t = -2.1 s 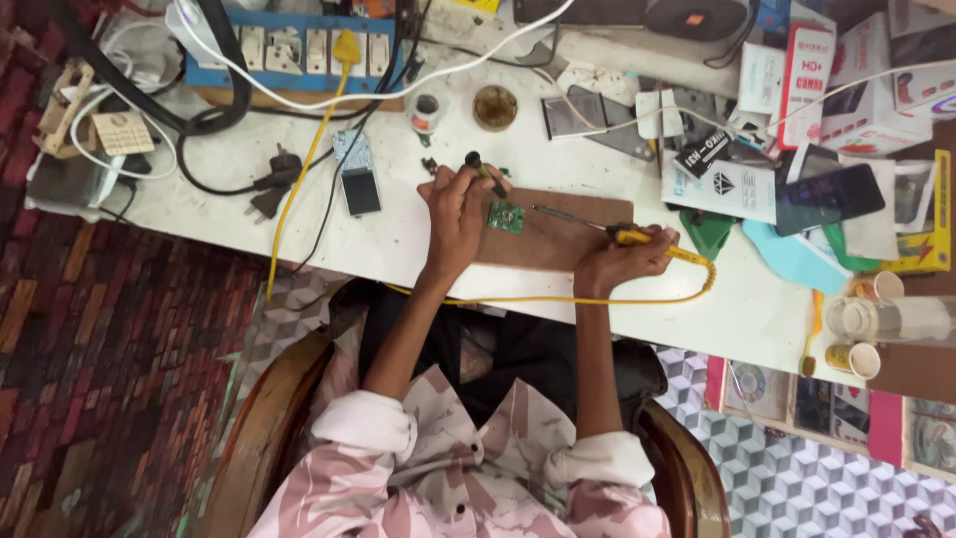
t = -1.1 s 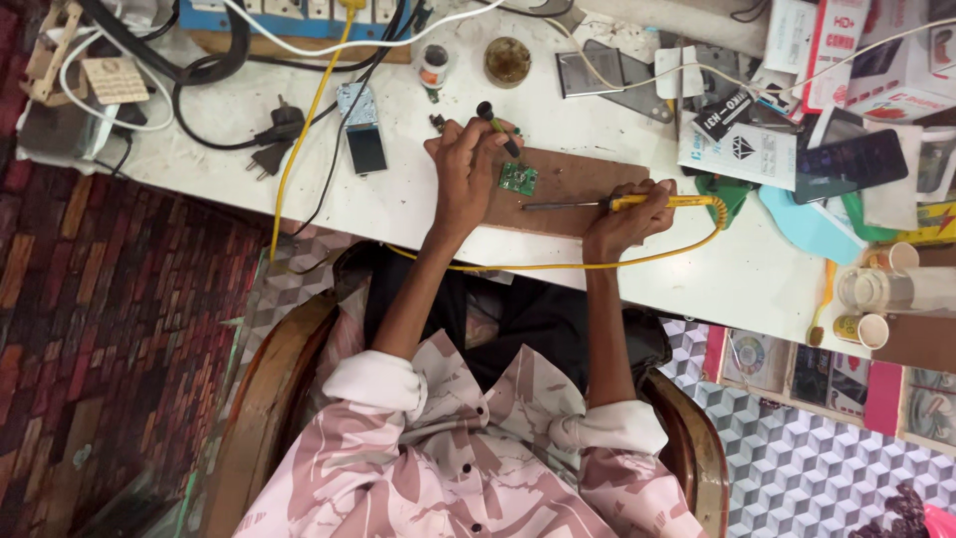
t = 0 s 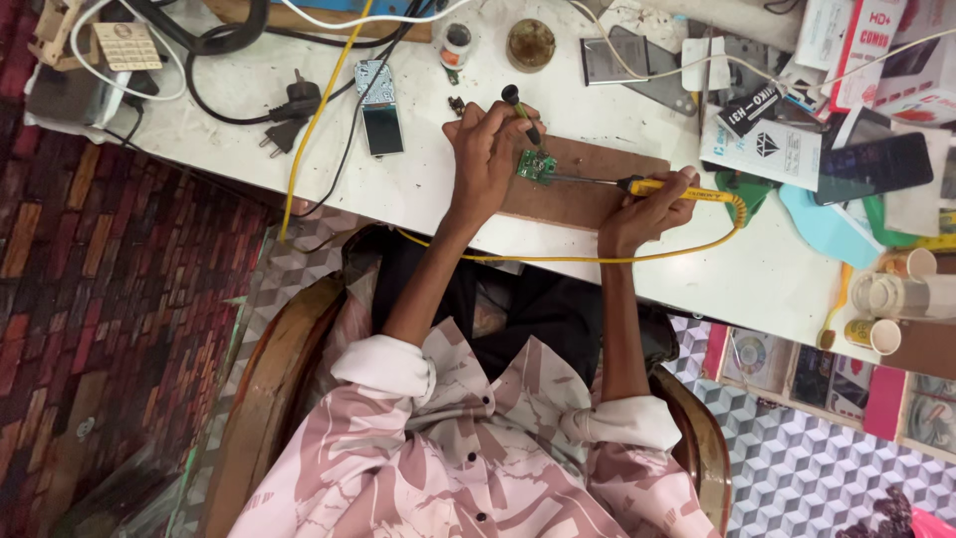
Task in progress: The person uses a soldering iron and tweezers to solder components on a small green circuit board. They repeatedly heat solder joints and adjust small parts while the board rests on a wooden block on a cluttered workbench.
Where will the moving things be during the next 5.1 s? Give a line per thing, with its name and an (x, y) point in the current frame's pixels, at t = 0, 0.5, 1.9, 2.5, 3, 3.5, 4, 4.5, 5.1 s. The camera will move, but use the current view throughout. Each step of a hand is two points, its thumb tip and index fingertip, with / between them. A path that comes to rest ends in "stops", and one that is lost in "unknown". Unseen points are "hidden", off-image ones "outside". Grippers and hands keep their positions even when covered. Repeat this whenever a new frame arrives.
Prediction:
yellow soldering iron: (644, 187) (637, 193) (637, 189) (646, 188) (632, 192) (628, 188) (631, 184) (644, 178) (667, 220)
small black and olive screwdriver: (521, 114) (522, 115) (523, 116) (524, 119) (520, 123) (517, 119) (513, 121) (498, 140) (490, 145)
left hand: (518, 125)/(535, 121) (521, 123)/(536, 123) (518, 125)/(537, 120) (517, 130)/(531, 119) (522, 136)/(525, 131) (512, 136)/(516, 127) (518, 133)/(516, 130) (508, 148)/(507, 145) (502, 153)/(494, 154)
right hand: (695, 173)/(658, 186) (686, 178)/(655, 190) (686, 172)/(653, 192) (697, 173)/(664, 184) (676, 169)/(648, 184) (673, 164)/(640, 182) (681, 169)/(646, 184) (695, 173)/(660, 179) (715, 225)/(671, 219)

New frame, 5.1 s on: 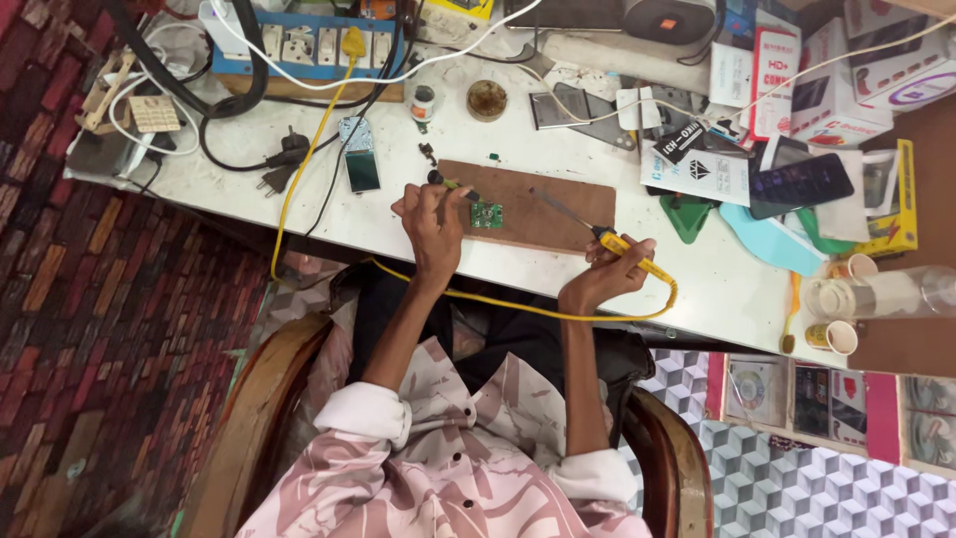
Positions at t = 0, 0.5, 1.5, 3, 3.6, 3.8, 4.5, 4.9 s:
yellow soldering iron: (614, 242) (643, 210) (616, 186) (612, 188) (620, 198) stops
small black and olive screwdriver: (453, 185) (481, 158) (467, 181) (497, 210) (479, 174) (492, 167) (504, 163) (503, 168)
small green circuit board: (485, 215) (506, 185) (514, 203) (514, 225) (511, 210) stops
left hand: (463, 192)/(456, 193) (492, 171)/(480, 164) (465, 189)/(470, 183) (492, 212)/(496, 208) (477, 181)/(482, 179) (490, 179)/(495, 174) (498, 174)/(508, 167) (497, 177)/(506, 170)
right hand: (655, 243)/(619, 242) (669, 222)/(652, 210) (648, 194)/(624, 183) (645, 197)/(622, 185) (657, 207)/(627, 196) (663, 209)/(631, 197) stops

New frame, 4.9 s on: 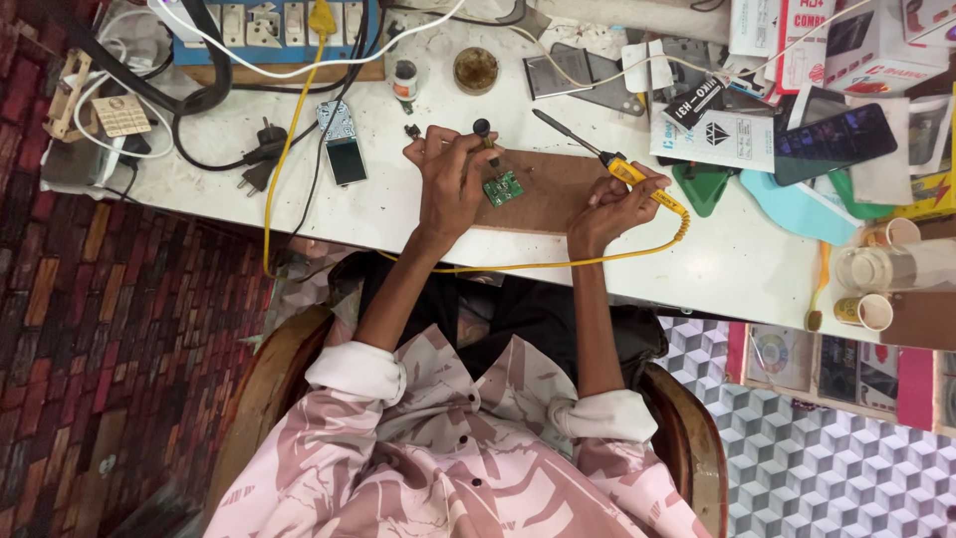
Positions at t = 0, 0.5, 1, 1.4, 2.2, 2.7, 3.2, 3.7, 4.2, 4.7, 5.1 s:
yellow soldering iron: (623, 169) (622, 177) (583, 246) (590, 221) (589, 207) (573, 199) (543, 170) (511, 200) (520, 205) (579, 232) (559, 208)
small black and olive screwdriver: (488, 143) (488, 152) (488, 146) (488, 146) (489, 142) (495, 143) (491, 142) (480, 137) (471, 127) (485, 132) (486, 132)
small green circuit board: (502, 188) (502, 188) (502, 188) (502, 188) (502, 188) (502, 188) (502, 188) (502, 188) (502, 188) (490, 191) (485, 200)
left hand: (482, 153)/(492, 146) (492, 157)/(493, 147) (491, 157)/(488, 146) (477, 155)/(488, 142) (477, 153)/(490, 141) (481, 154)/(496, 144) (476, 159)/(492, 144) (467, 152)/(485, 136) (465, 143)/(479, 132) (485, 146)/(491, 132) (485, 150)/(489, 133)
right hand: (669, 182)/(632, 169) (668, 185)/(636, 169) (619, 243)/(601, 250) (632, 208)/(609, 227) (632, 190)/(605, 213) (615, 177)/(589, 199) (535, 156)/(548, 165) (490, 201)/(515, 192) (511, 202)/(510, 190) (600, 217)/(596, 238) (562, 188)/(562, 213)

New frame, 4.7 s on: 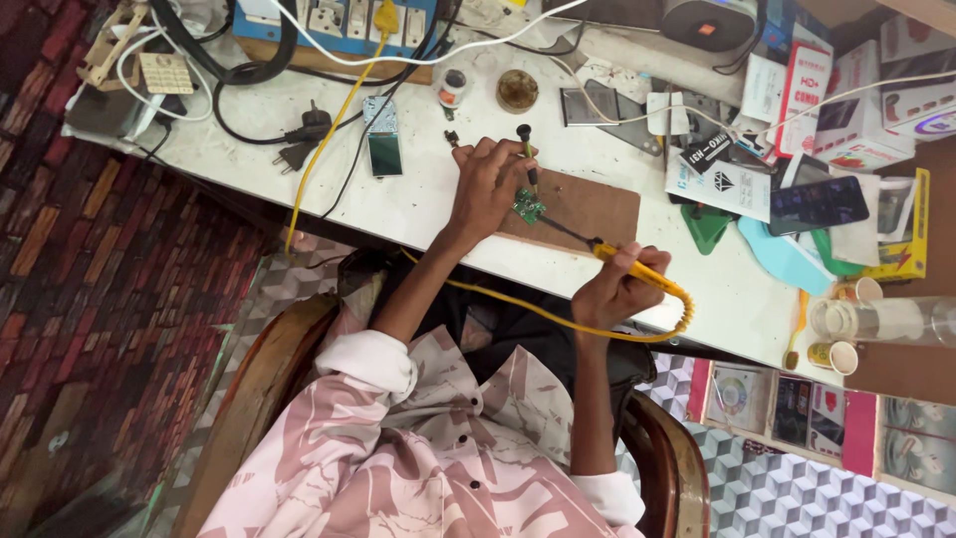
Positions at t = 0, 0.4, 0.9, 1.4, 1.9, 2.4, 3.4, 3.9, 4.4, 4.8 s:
yellow soldering iron: (611, 254) (595, 230) (593, 224) (606, 233) (600, 250) (609, 256) (600, 244) (602, 234) (608, 223) (614, 204)
left hand: (526, 164)/(533, 152) (526, 168)/(533, 153) (513, 165)/(524, 152) (513, 173)/(519, 167) (517, 173)/(527, 166) (517, 168)/(533, 164) (531, 178)/(530, 167) stops
right hand: (634, 243)/(625, 262) (601, 212)/(596, 235) (600, 205)/(598, 230) (614, 214)/(611, 236) (610, 234)/(607, 254) (627, 247)/(619, 262) (618, 229)/(610, 247) (619, 221)/(613, 237) (628, 206)/(617, 224) (624, 182)/(618, 209)

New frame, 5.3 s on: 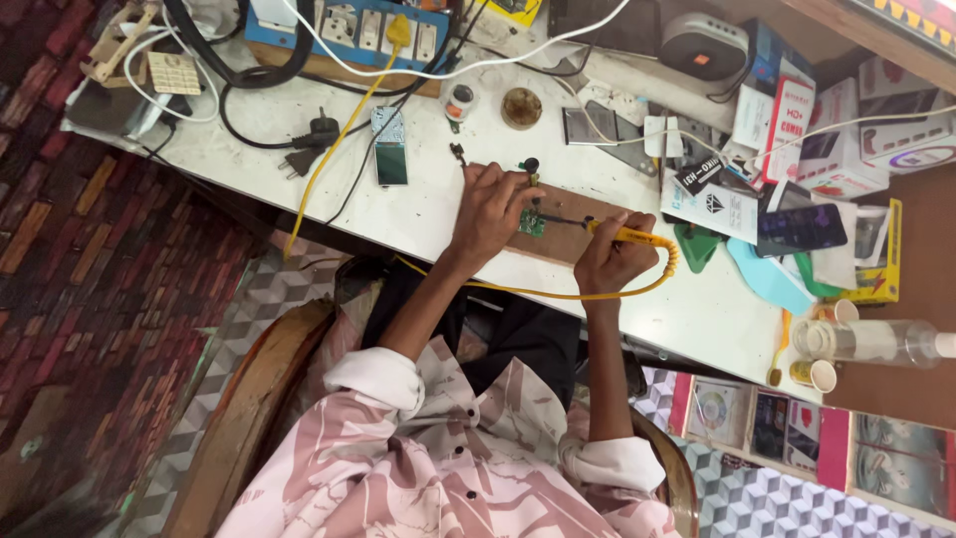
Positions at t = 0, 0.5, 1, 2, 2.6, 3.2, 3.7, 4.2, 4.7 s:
yellow soldering iron: (609, 229) (608, 230) (600, 238) (597, 236) (595, 233) (588, 229) (588, 231) (595, 243) (605, 260)
right hand: (621, 210)/(613, 229) (619, 210)/(613, 231) (610, 221)/(607, 238) (594, 219)/(595, 233) (579, 237)/(591, 225) (579, 237)/(578, 228) (568, 233)/(567, 228) (588, 235)/(587, 240) (611, 252)/(603, 257)

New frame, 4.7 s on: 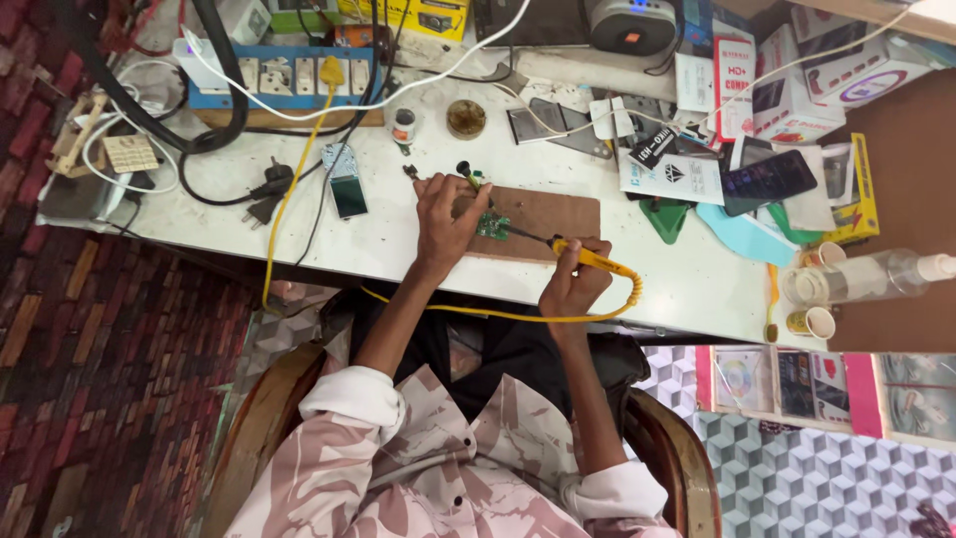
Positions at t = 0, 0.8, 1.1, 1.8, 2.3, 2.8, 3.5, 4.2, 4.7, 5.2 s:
yellow soldering iron: (572, 250) (559, 219) (556, 221) (562, 214) (549, 219) (554, 209) (545, 202) (543, 204) (548, 218) (547, 226)
right hand: (575, 240)/(570, 247) (551, 205)/(554, 219) (554, 205)/(554, 219) (556, 201)/(558, 212) (534, 216)/(551, 216) (538, 210)/(552, 209) (522, 205)/(547, 203) (524, 205)/(534, 199) (531, 220)/(540, 214) (533, 224)/(538, 222)

